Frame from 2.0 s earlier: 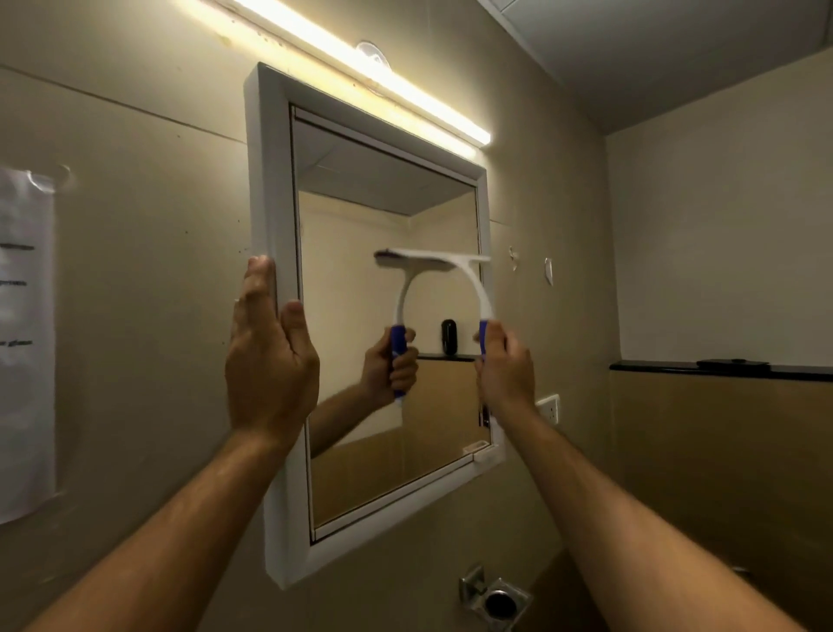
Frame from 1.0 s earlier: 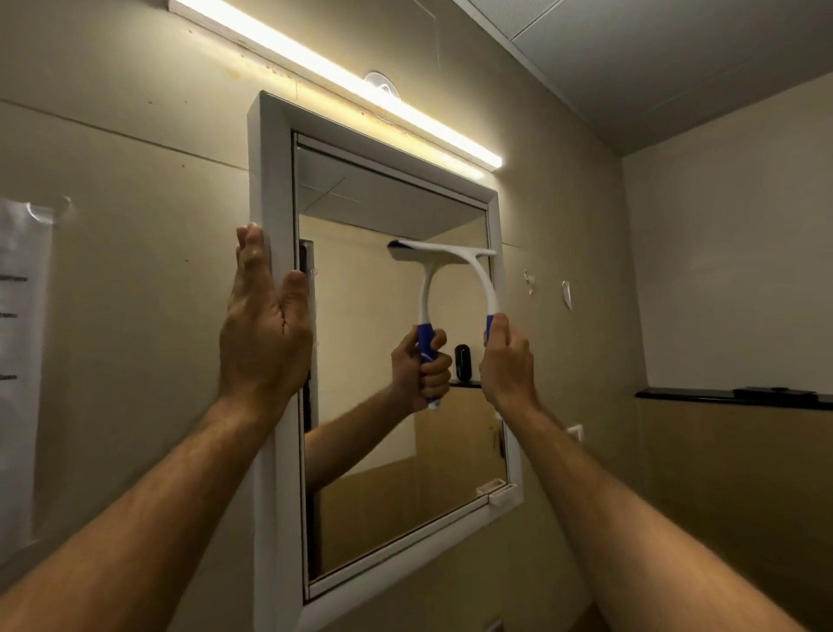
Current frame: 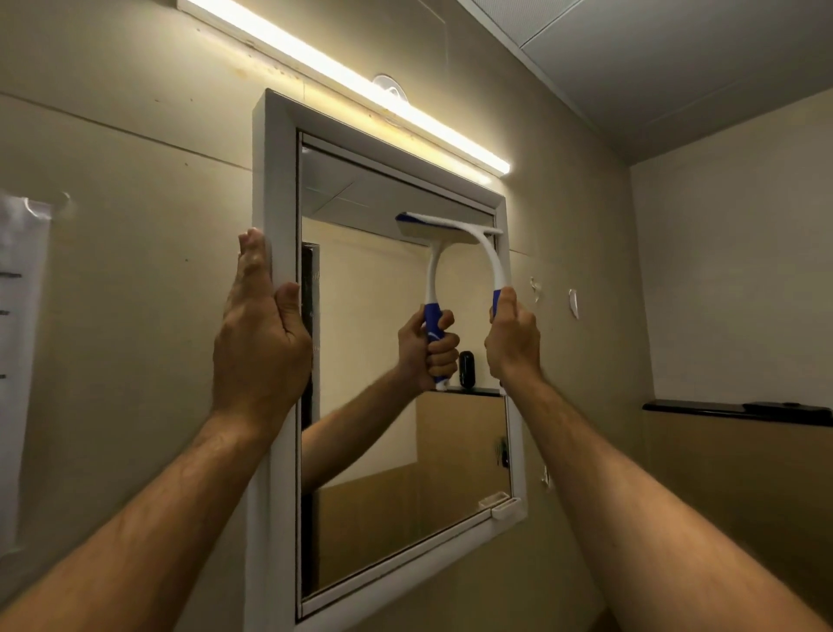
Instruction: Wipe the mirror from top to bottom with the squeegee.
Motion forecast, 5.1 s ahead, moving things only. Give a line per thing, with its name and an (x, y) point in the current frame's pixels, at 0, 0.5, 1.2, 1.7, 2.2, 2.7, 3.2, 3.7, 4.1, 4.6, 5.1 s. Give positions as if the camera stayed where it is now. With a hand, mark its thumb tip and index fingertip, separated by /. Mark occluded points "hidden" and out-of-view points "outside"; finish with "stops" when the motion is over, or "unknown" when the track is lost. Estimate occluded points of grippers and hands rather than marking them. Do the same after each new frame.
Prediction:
white squeegee with blue handle: (497, 270) (499, 292) (499, 335) (502, 363) (503, 380) (507, 395) (516, 409) (510, 464) (499, 450) (489, 440) (498, 449)
left hand: (435, 313)/(445, 333) (437, 332)/(447, 354) (437, 364)/(441, 389) (360, 336)/(387, 324) (279, 286)/(247, 237) (427, 418)/(405, 433) (330, 368)/(344, 381) (273, 344)/(245, 296) (410, 453)/(381, 466) (411, 450)/(371, 461) (276, 350)/(243, 304)
right hand: (506, 286)/(486, 318) (509, 310)/(490, 343) (508, 356)/(491, 389) (510, 386)/(491, 419) (514, 402)/(496, 435) (519, 417)/(499, 448) (527, 436)/(505, 458) (525, 494)/(500, 517) (509, 480)/(487, 503) (496, 469)/(475, 498) (510, 495)/(499, 487)

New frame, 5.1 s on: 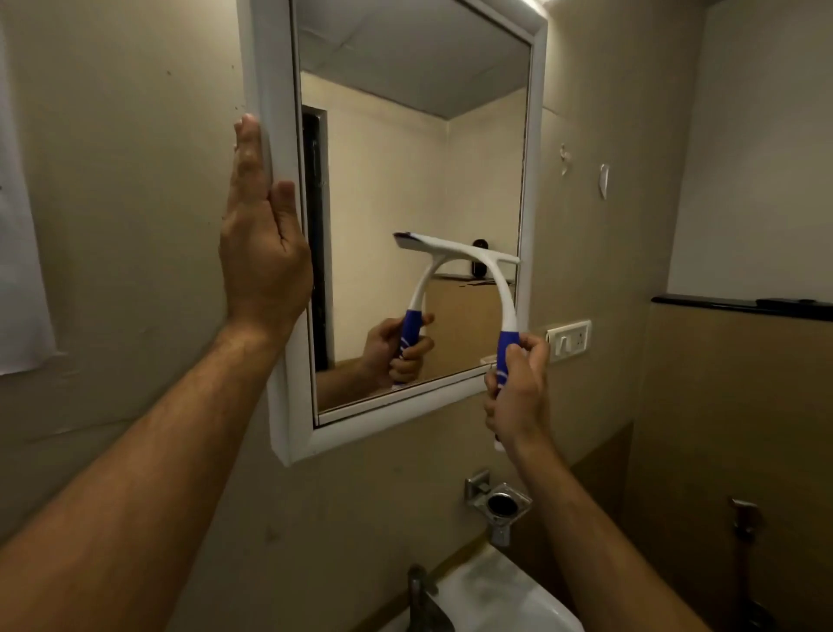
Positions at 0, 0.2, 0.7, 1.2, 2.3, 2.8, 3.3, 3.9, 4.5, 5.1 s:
white squeegee with blue handle: (506, 304) (501, 326) (496, 304) (498, 315) (503, 367) (502, 352) (511, 341) (507, 330) (469, 313) (445, 319)
left hand: (280, 176)/(239, 121) (282, 203)/(242, 147) (282, 211)/(242, 161) (282, 221)/(242, 171) (282, 248)/(247, 195) (284, 262)/(246, 211) (288, 264)/(250, 213) (290, 265)/(251, 211) (280, 265)/(249, 212) (263, 247)/(245, 198)
right hand: (513, 344)/(504, 339) (509, 370)/(506, 362) (503, 354)/(508, 328) (520, 371)/(517, 342) (518, 426)/(521, 395) (521, 408)/(522, 376) (527, 396)/(530, 365) (527, 386)/(521, 361) (480, 356)/(479, 321) (452, 365)/(453, 327)

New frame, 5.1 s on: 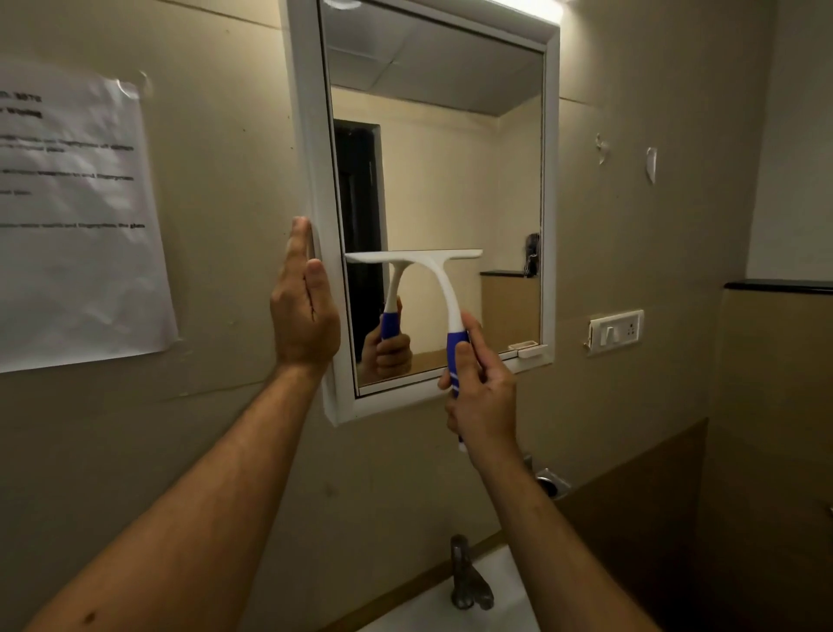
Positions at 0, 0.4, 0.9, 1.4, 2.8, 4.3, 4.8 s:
white squeegee with blue handle: (452, 306) (458, 407) (459, 396) (461, 407) (483, 391) (452, 190) (445, 96)
left hand: (309, 256)/(297, 220) (315, 244)/(296, 209) (317, 250)/(296, 217) (319, 263)/(297, 228) (321, 258)/(300, 224) (307, 151)/(285, 119) (314, 153)/(287, 112)
right hand: (458, 344)/(460, 313) (464, 448)/(467, 413) (466, 436)/(469, 402) (470, 446)/(471, 413) (498, 428)/(493, 398) (465, 227)/(467, 195) (453, 139)/(460, 106)

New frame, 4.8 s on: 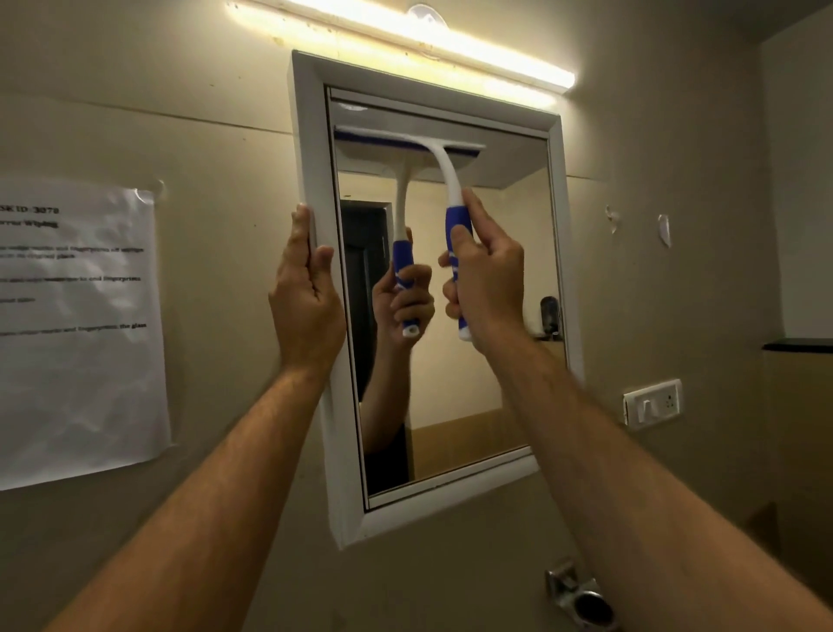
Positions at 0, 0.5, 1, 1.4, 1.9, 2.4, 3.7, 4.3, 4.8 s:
white squeegee with blue handle: (453, 186) (458, 177) (516, 228) (542, 194) (544, 190) (557, 225) (564, 298) (570, 310) (575, 356)
left hand: (320, 247)/(294, 210) (318, 249)/(296, 211) (320, 254)/(299, 215) (322, 259)/(298, 217) (325, 261)/(299, 217) (326, 264)/(300, 220) (327, 295)/(303, 252) (327, 301)/(301, 260) (329, 307)/(306, 267)
right hand: (463, 227)/(468, 195) (469, 217)/(478, 183) (528, 262)/(529, 230) (558, 225)/(558, 201) (562, 221)/(559, 196) (574, 255)/(569, 230) (584, 330)/(577, 309) (595, 332)/(585, 316) (603, 384)/(589, 362)

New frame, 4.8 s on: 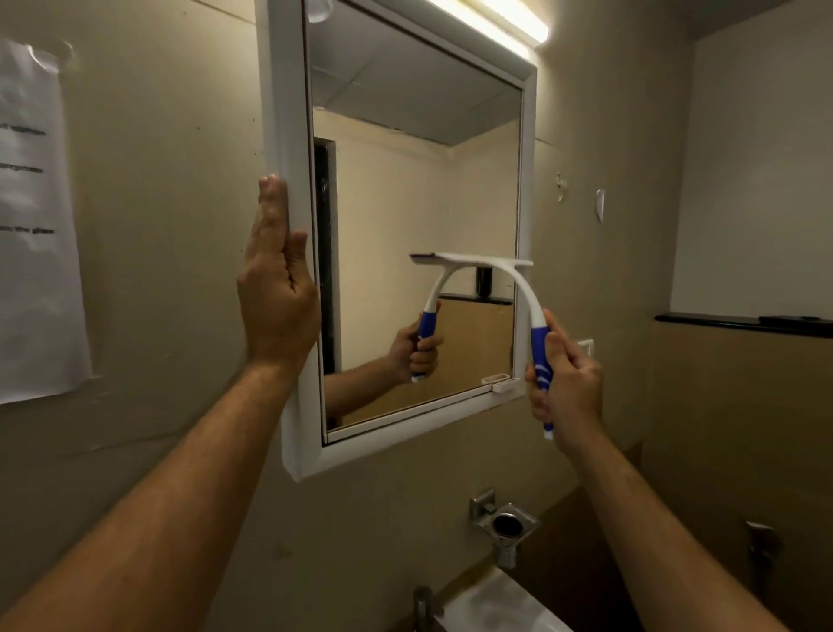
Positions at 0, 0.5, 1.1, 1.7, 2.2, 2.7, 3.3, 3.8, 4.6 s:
white squeegee with blue handle: (534, 305) (522, 340) (519, 363) (520, 375) (521, 363) (528, 339) (533, 322) (526, 355) (515, 338)
left hand: (298, 232)/(271, 183) (282, 239)/(255, 190) (295, 252)/(267, 205) (291, 260)/(266, 214) (290, 272)/(265, 226) (293, 287)/(268, 242) (294, 295)/(268, 252) (294, 303)/(269, 258) (297, 307)/(271, 258)
right hand: (557, 330)/(545, 311) (541, 368)/(533, 349) (541, 392)/(532, 373) (542, 404)/(531, 384) (541, 393)/(531, 371) (551, 369)/(539, 346) (552, 352)/(543, 329) (548, 384)/(539, 361) (534, 369)/(525, 348)

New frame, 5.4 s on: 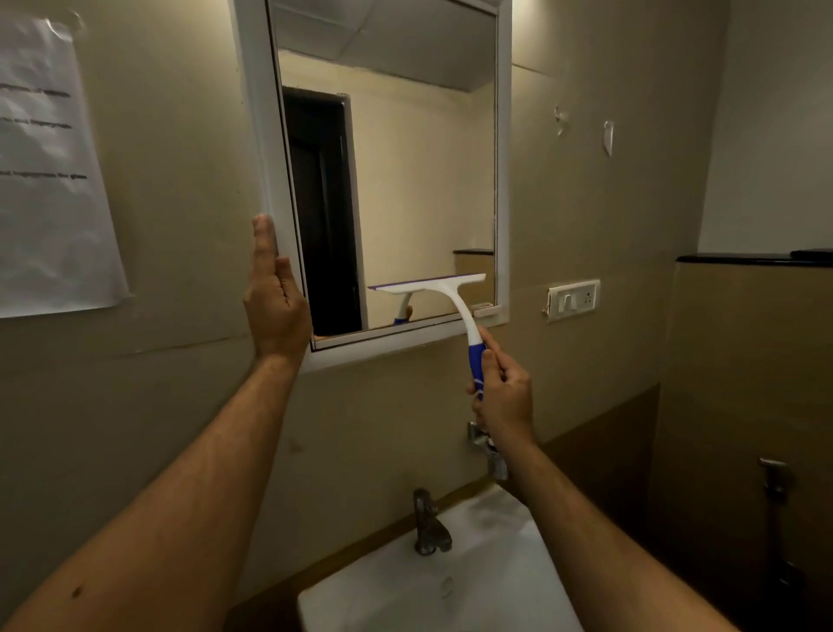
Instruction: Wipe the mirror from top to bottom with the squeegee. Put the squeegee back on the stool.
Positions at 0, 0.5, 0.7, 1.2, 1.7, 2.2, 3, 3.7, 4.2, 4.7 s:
white squeegee with blue handle: (470, 324) (430, 308) (421, 365) (413, 334) (410, 249) (412, 337) (411, 372) outside outside outside
left hand: (277, 256)/(258, 219) (276, 267)/(258, 236) (276, 266)/(256, 233) (275, 268)/(253, 229) (279, 268)/(257, 227) (278, 269)/(257, 229) (273, 288)/(262, 251) outside outside outside
right hand: (486, 350)/(480, 332) (443, 341)/(441, 315) (439, 392)/(434, 364) (430, 365)/(429, 336) (424, 283)/(424, 255) (427, 369)/(428, 340) (418, 404)/(427, 377) outside outside outside

